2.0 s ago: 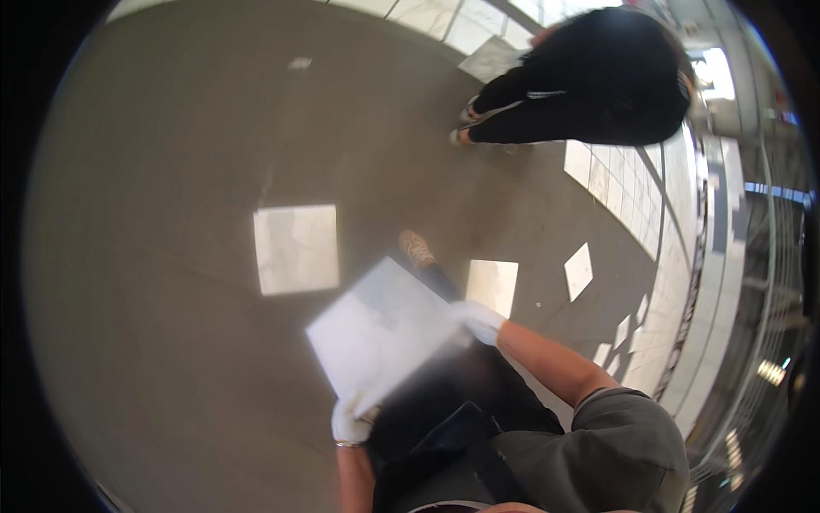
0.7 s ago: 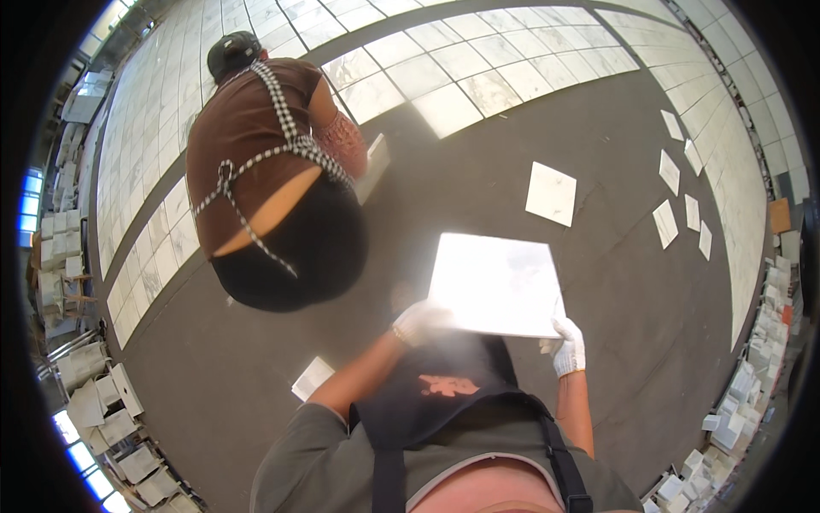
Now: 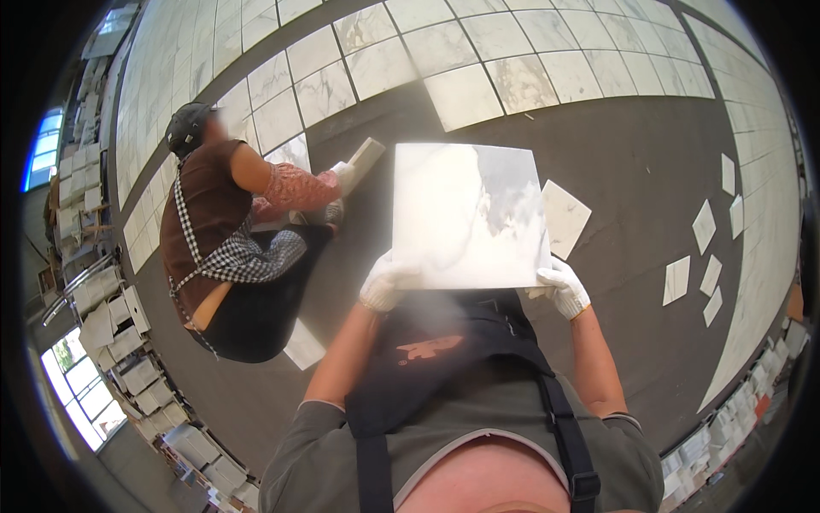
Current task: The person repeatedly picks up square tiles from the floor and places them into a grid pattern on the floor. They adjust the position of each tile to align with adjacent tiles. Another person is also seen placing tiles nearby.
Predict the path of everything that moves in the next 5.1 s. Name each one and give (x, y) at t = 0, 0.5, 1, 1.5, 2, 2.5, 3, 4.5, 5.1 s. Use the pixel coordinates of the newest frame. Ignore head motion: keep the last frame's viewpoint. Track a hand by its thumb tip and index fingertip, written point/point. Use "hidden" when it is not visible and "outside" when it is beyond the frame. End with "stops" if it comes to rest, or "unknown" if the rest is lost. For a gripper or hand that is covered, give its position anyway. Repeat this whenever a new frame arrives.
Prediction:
white marble tile with grey patch: (466, 215) (422, 133) (415, 109) (411, 114) (404, 115) stops
left hand: (419, 265)/(421, 251) (387, 180)/(393, 170) (393, 146)/(391, 145) (395, 141)/(396, 146) (386, 145)/(387, 150) (376, 148)/(374, 150) (385, 146)/(383, 153) (386, 144)/(369, 143) (386, 145)/(369, 144)
right hand: (543, 263)/(530, 256) (500, 142)/(499, 147) (467, 109)/(467, 116) (450, 103)/(452, 108) (441, 106)/(443, 111) (429, 111)/(431, 114) (430, 109)/(436, 109) (429, 118)/(437, 121) (434, 126)/(438, 126)

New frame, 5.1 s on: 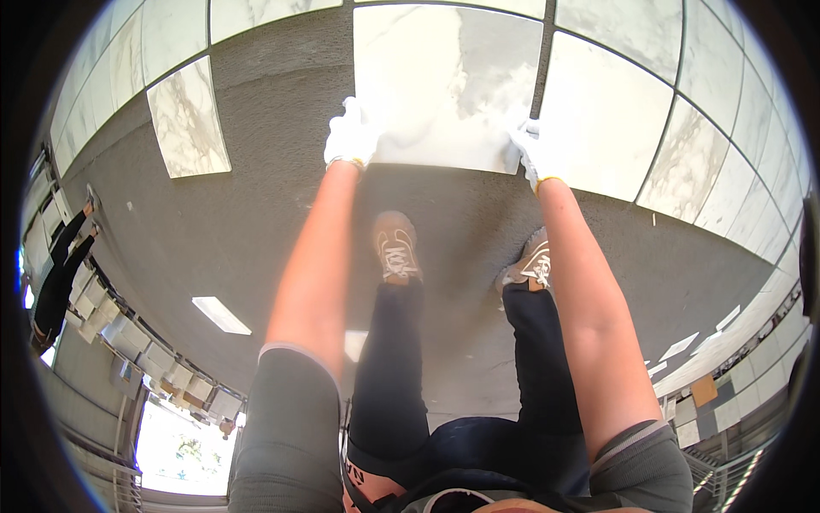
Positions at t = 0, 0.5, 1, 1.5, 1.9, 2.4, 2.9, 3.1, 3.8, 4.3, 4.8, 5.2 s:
left hand: (384, 124)/(347, 101) (381, 123)/(349, 102) (380, 124)/(349, 102) (356, 297)/(338, 280) (329, 360)/(316, 340) (341, 372)/(321, 338) (458, 293)/(446, 263) (504, 238)/(485, 214) (532, 168)/(525, 169) (530, 165)/(526, 167) (529, 171)/(526, 168) (505, 249)/(490, 233)
right hand: (510, 132)/(518, 140) (513, 136)/(518, 140) (514, 136)/(517, 135) (532, 292)/(538, 273) (515, 341)/(523, 313) (587, 350)/(593, 329) (648, 305)/(650, 286) (655, 215)/(656, 198) (636, 155)/(641, 140) (633, 159)/(639, 142) (628, 160)/(639, 142) (598, 253)/(612, 231)

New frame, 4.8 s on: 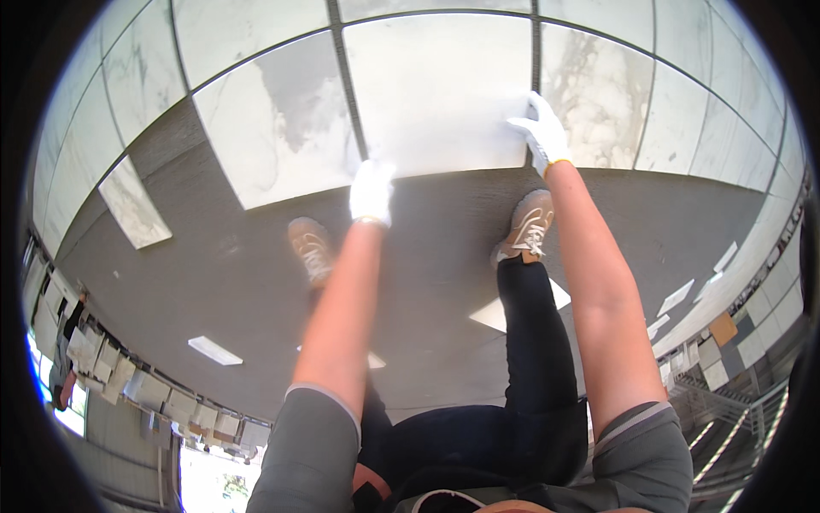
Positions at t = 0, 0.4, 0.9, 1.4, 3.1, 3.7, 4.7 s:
left hand: (392, 170)/(390, 168) (375, 256)/(369, 241) (286, 400)/(282, 381) (276, 460)/(272, 435) (536, 81)/(496, 60) (547, 20)/outside (521, 91)/(491, 75)
right hand: (512, 121)/(529, 96) (498, 233)/(517, 204) (471, 367)/(490, 319) (572, 401)/(581, 367) (653, 91)/(650, 76) (638, 51)/(637, 37) (644, 105)/(644, 90)

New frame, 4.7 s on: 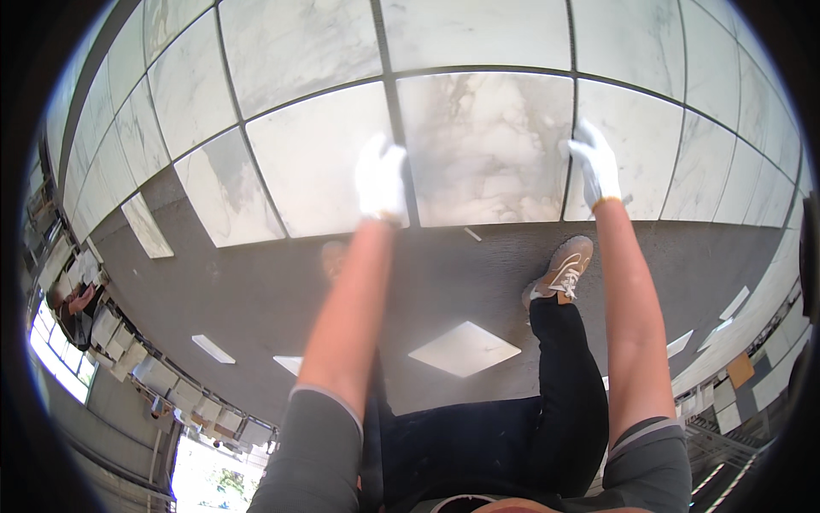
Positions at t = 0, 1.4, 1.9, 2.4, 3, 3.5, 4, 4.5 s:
left hand: (401, 152)/(379, 138) (432, 221)/(414, 213) (432, 202)/(410, 183) (429, 203)/(408, 182) (323, 329)/(323, 331) (289, 435)/(277, 412) (373, 471)/(351, 441) (367, 483)/(357, 469)
right hand: (570, 142)/(580, 121) (556, 186)/(570, 158) (554, 199)/(562, 170) (550, 201)/(565, 171) (574, 353)/(586, 329) (561, 402)/(574, 378) (638, 402)/(634, 410) (664, 428)/(669, 403)

